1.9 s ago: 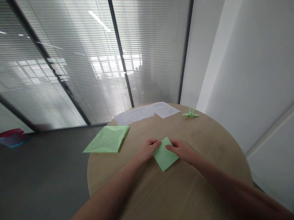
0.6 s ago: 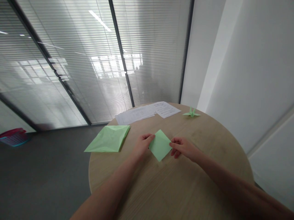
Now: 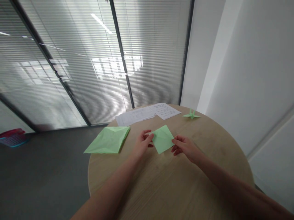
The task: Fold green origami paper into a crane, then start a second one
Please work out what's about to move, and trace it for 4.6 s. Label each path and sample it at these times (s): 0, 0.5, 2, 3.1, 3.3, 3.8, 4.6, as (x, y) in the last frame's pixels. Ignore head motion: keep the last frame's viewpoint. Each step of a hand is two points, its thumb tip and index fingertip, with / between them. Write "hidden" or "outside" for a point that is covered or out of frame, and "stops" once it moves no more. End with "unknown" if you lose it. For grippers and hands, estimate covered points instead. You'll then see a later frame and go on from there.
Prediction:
folded green origami square: (163, 139) (163, 143) (166, 146) (165, 143) stops
left hand: (153, 134)/(152, 131) (157, 139)/(159, 138) (164, 150)/(166, 141) (162, 143)/(162, 138) stops
right hand: (170, 140)/(173, 144) (170, 142)/(171, 145) (167, 147)/(170, 150) (169, 145)/(168, 139) (170, 145)/(168, 138) (171, 142)/(170, 139) (168, 145)/(167, 144)

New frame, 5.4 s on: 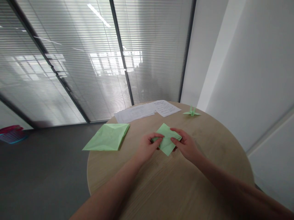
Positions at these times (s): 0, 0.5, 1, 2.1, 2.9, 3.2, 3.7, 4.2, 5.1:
folded green origami square: (166, 139) (165, 137) (165, 137) (164, 146) (168, 137) (167, 139) (166, 139) (167, 137) (164, 142)
left hand: (162, 139)/(164, 138) (162, 139)/(162, 137) (161, 140)/(162, 137) (160, 145)/(163, 139) (162, 138)/(163, 142) (161, 137)/(162, 140) (158, 135)/(157, 138) (157, 132)/(158, 137) (159, 137)/(157, 142)
right hand: (171, 138)/(170, 131) (172, 138)/(170, 128) (176, 133)/(172, 128) (169, 143)/(167, 146) (166, 141)/(165, 143) (164, 143)/(165, 145) (164, 144)/(164, 144) (165, 142)/(164, 141) (170, 141)/(165, 138)

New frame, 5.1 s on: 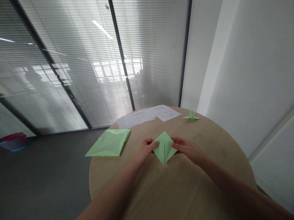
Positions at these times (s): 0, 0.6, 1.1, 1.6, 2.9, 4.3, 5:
folded green origami square: (164, 147) (169, 152) (170, 148) (174, 142) (168, 154) (166, 159) (168, 163)
left hand: (160, 142)/(158, 147) (165, 147)/(162, 152) (167, 151)/(165, 154) (165, 157)/(165, 159) (165, 145)/(165, 145) (163, 150)/(163, 151) (165, 151)/(161, 156)
right hand: (170, 146)/(166, 143) (168, 148)/(167, 151) (170, 144)/(169, 145) (174, 138)/(172, 139) (169, 146)/(166, 145) (166, 150)/(167, 155) (166, 152)/(169, 158)

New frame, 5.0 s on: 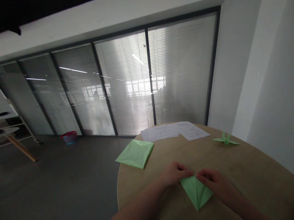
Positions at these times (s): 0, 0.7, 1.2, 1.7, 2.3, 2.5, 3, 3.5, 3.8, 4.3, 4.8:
folded green origami square: (197, 189) (196, 188) (196, 182) (196, 183) (196, 184) (197, 183) (195, 186) (196, 188) (196, 188) (198, 191) (198, 182)
left hand: (194, 174)/(188, 179) (193, 173)/(188, 177) (191, 167)/(187, 176) (189, 167)/(186, 175) (190, 168)/(187, 176) (191, 168)/(189, 169) (191, 173)/(189, 173) (191, 175)/(191, 174) (192, 175)/(191, 174) (193, 176)/(193, 176) (192, 172)/(192, 167)
right hand: (195, 176)/(198, 184) (195, 174)/(198, 184) (199, 170)/(199, 180) (199, 170)/(196, 179) (199, 170)/(199, 181) (199, 170)/(199, 179) (196, 174)/(198, 182) (195, 175)/(197, 179) (196, 175)/(196, 177) (196, 176)/(197, 180) (198, 169)/(197, 172)

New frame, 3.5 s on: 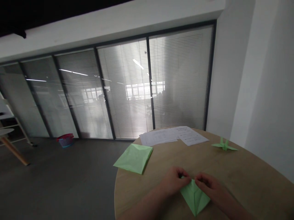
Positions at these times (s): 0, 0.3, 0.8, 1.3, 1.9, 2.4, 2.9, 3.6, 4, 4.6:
folded green origami square: (195, 196) (195, 196) (197, 198) (198, 189) (197, 191) (194, 188) (194, 188) (196, 186) stops
left hand: (190, 181)/(190, 181) (191, 182)/(190, 181) (192, 183)/(192, 183) (191, 179)/(191, 173) (191, 179)/(191, 173) (186, 172)/(186, 173) (185, 173)/(183, 170) (184, 173)/(189, 171) (187, 173)/(187, 177) (185, 180)/(188, 175)
right hand: (195, 182)/(196, 186) (195, 181)/(195, 184) (195, 182)/(196, 187) (197, 175)/(196, 179) (197, 176)/(194, 180) (199, 174)/(193, 177) (198, 176)/(194, 173) (201, 174)/(196, 172) stops

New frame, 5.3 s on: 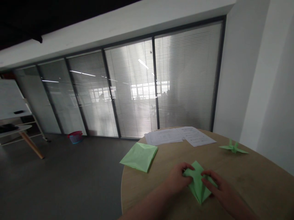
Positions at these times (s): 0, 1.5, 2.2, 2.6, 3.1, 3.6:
folded green origami square: (199, 182) (202, 180) (201, 178) (200, 175) (195, 171) (194, 171)
left hand: (190, 182)/(193, 171) (198, 186)/(194, 171) (198, 188)/(194, 171) (191, 183)/(192, 168) (188, 167)/(190, 162) (187, 165)/(189, 162)
right hand: (202, 179)/(201, 177) (209, 175)/(206, 170) (209, 174)/(205, 168) (209, 174)/(205, 166) (205, 177)/(202, 164) (203, 182)/(199, 163)

